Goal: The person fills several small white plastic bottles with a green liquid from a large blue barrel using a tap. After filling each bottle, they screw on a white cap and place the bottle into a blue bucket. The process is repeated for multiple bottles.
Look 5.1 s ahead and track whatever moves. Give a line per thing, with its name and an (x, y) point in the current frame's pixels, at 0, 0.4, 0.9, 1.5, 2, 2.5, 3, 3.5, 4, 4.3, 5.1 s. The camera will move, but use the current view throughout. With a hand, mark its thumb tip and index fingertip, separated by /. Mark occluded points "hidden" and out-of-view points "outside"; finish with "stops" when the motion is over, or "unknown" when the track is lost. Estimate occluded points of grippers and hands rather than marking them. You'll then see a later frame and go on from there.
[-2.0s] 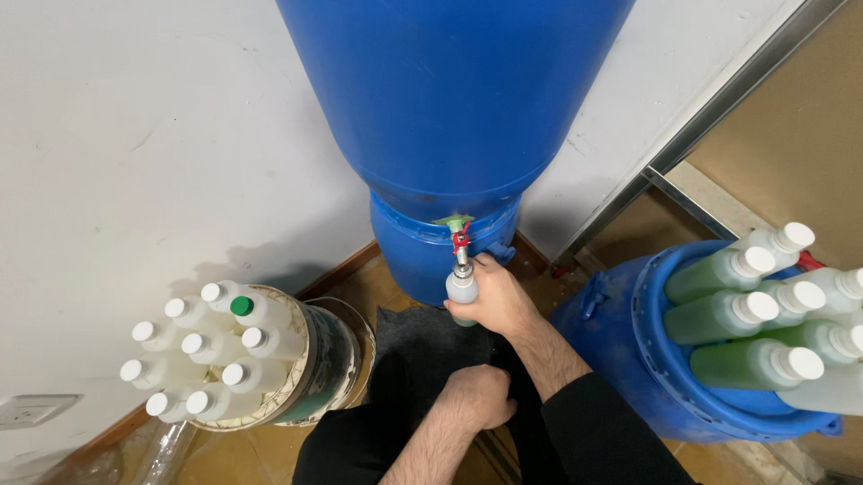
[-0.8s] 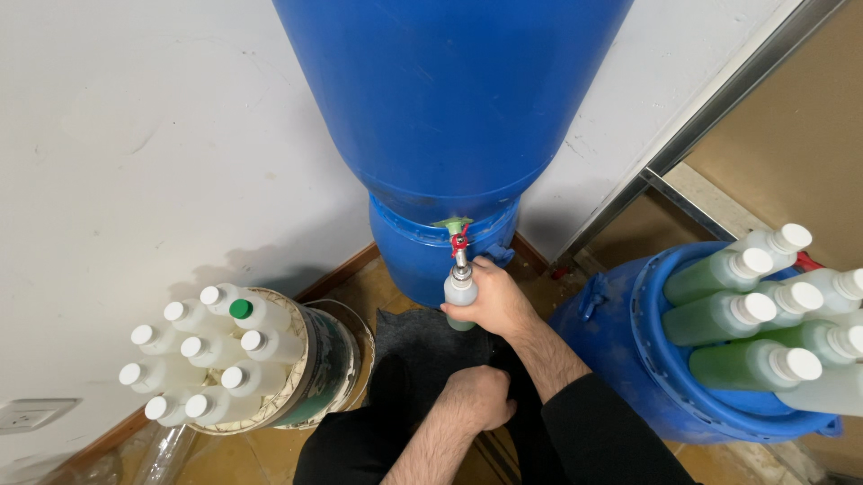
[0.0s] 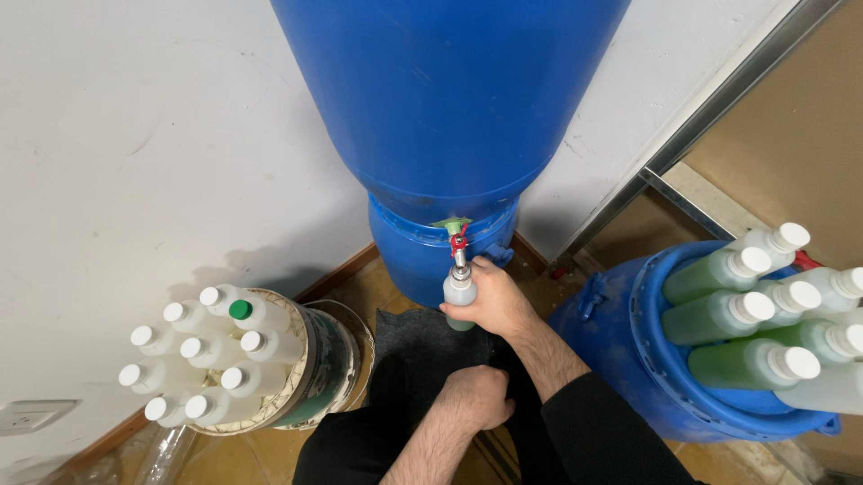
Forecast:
left hand: (511, 405)/(494, 402) (512, 405)/(495, 400) (513, 404)/(495, 401) (512, 405)/(496, 402) (512, 404)/(495, 402) (512, 405)/(496, 401) (498, 353)/(485, 350) (460, 257)/(455, 222) (466, 255)/(457, 227) (464, 254)/(459, 230) (455, 242)/(470, 228)

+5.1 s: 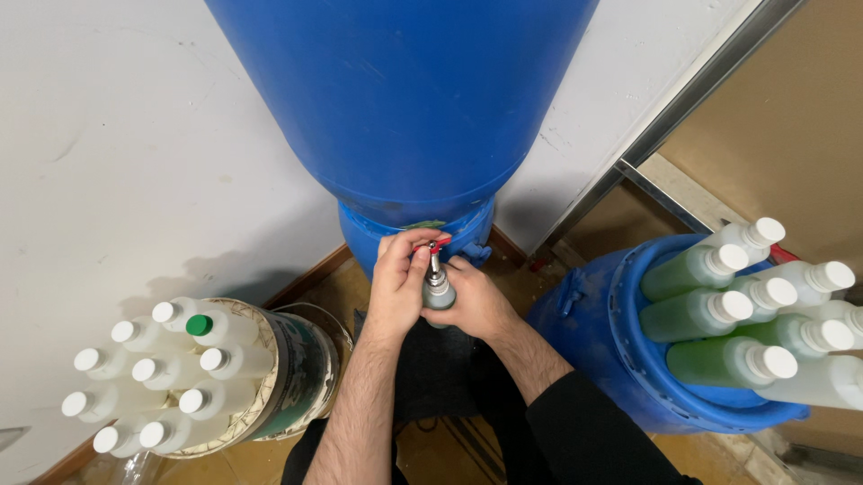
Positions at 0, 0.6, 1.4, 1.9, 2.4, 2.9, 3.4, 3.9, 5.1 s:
small white plastic bottle: (438, 298) (468, 314) (455, 352) (460, 347) (454, 350) (452, 345) (449, 347) (510, 378) (764, 396)
white bottle cap: hidden hidden (502, 329) (486, 318) (467, 337) (463, 326) (459, 336) (540, 385) (827, 399)
left hand: (424, 247)/(440, 232) (434, 327)/(432, 305) (476, 367)/(450, 329) (481, 365)/(461, 325) (481, 366)/(456, 325) (474, 361)/(450, 321) (475, 357)/(450, 319) (517, 408)/(489, 330) (481, 360)/(484, 348)
right hand: (417, 315)/(431, 279) (450, 324)/(455, 282) (475, 340)/(479, 286) (494, 324)/(498, 290) (475, 346)/(464, 309) (491, 325)/(481, 291) (456, 343)/(461, 309) (520, 393)/(530, 355) (776, 392)/(815, 365)

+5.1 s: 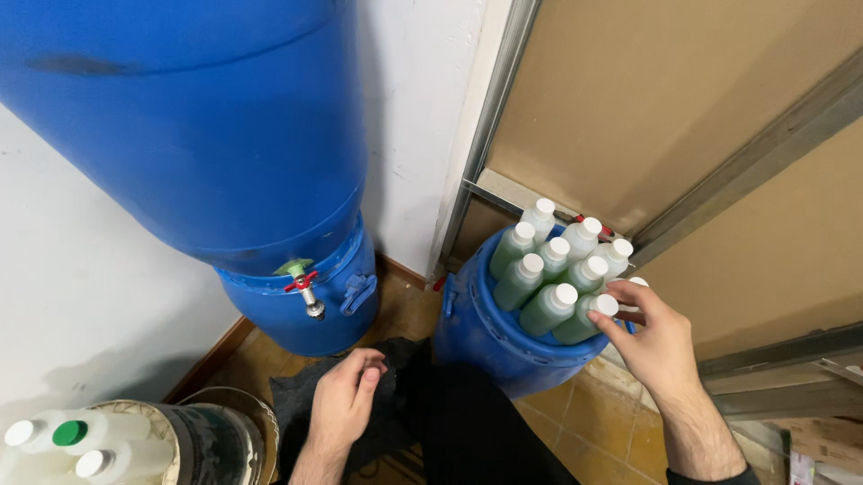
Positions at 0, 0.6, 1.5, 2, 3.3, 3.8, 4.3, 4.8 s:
small white plastic bottle: (619, 290) (619, 290) (383, 349) (356, 358) (365, 344) (376, 330) (337, 331) (336, 330)
white bottle cap: (636, 284) (636, 284) (403, 303) (382, 321) (394, 314) hidden hidden hidden
left hand: (375, 366)/(383, 359) (377, 365)/(383, 364) (385, 380)/(366, 345) (359, 391)/(348, 353) (377, 372)/(352, 341) (331, 354)/(316, 335) (323, 284)/(295, 292) (314, 274)/(296, 302)
right hand: (593, 317)/(609, 290) (629, 298)/(647, 275) (383, 307)/(396, 304) (379, 329)/(365, 290) (370, 333)/(359, 304) (358, 339)/(362, 304) (320, 354)/(327, 319) (316, 349)/(328, 315)

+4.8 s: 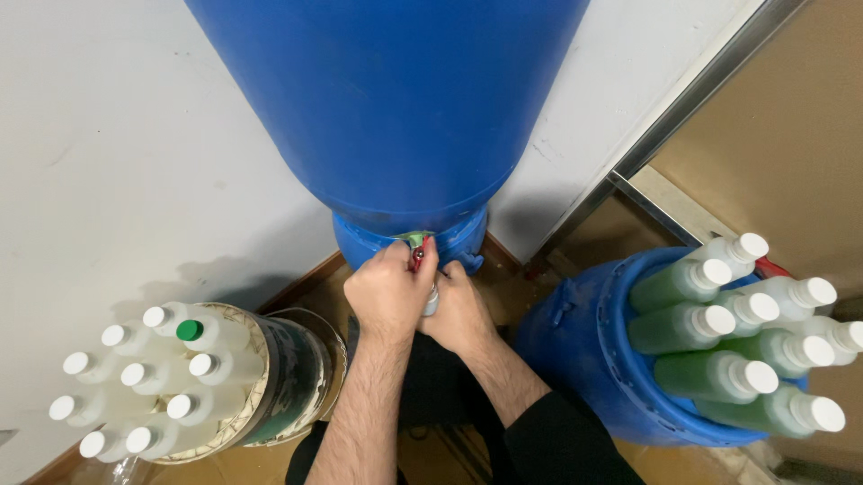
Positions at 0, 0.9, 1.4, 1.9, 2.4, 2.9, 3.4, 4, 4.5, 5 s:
left hand: (432, 247)/(407, 272) (408, 378)/(398, 382) (414, 292)/(397, 278) (424, 267)/(423, 239) (419, 269)/(414, 246) (397, 274)/(396, 257) (394, 282)/(399, 269) (401, 284)/(407, 276) stops

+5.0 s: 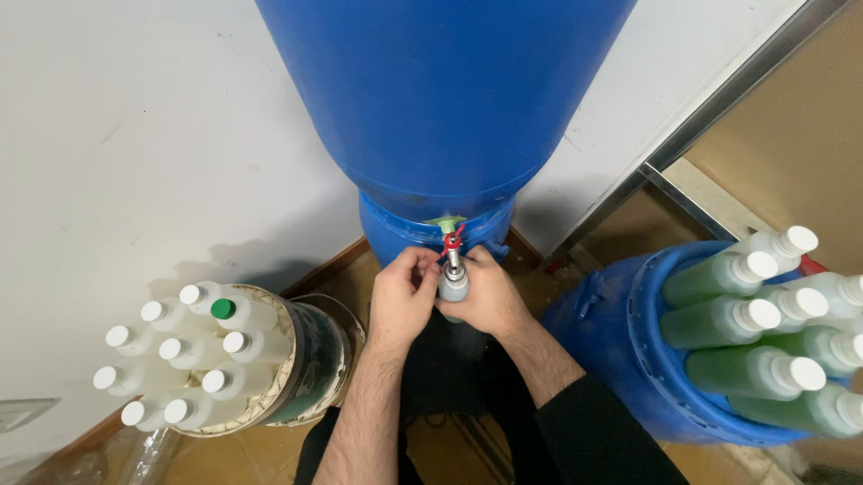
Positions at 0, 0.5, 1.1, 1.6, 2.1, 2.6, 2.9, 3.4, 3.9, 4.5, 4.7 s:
left hand: (432, 267)/(437, 260) (432, 266)/(437, 259) (432, 268)/(437, 261) (431, 267)/(436, 261) (430, 267)/(437, 261) (431, 267)/(436, 260) (430, 268)/(437, 261) (431, 269)/(436, 261) (425, 260)/(430, 250) (447, 257)/(449, 225) (446, 256)/(452, 227)

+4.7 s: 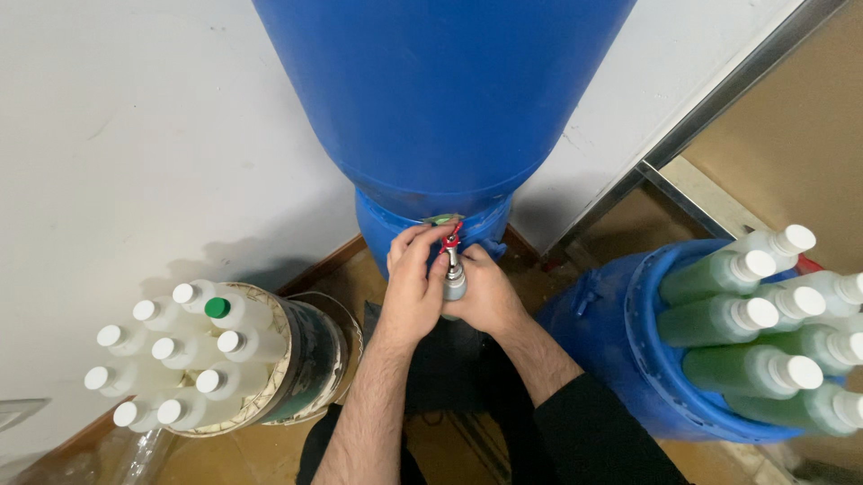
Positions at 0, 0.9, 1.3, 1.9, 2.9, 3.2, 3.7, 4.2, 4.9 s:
small white plastic bottle: (454, 288) (453, 288) (453, 288) (454, 289) (454, 288) (453, 288) (450, 287) (453, 297) (465, 359)
left hand: (443, 255)/(449, 227) (448, 253)/(450, 224) (449, 252)/(450, 226) (448, 250)/(452, 228) (448, 248)/(455, 229) (448, 248)/(455, 232) (442, 242)/(456, 224) (420, 261)/(417, 246) (479, 382)/(455, 342)
right hand: (432, 305)/(448, 276) (430, 306)/(445, 273) (430, 306)/(446, 272) (430, 307)/(445, 273) (431, 304)/(447, 273) (430, 306)/(447, 276) (426, 305)/(444, 273) (440, 315)/(452, 283) (448, 381)/(448, 342)

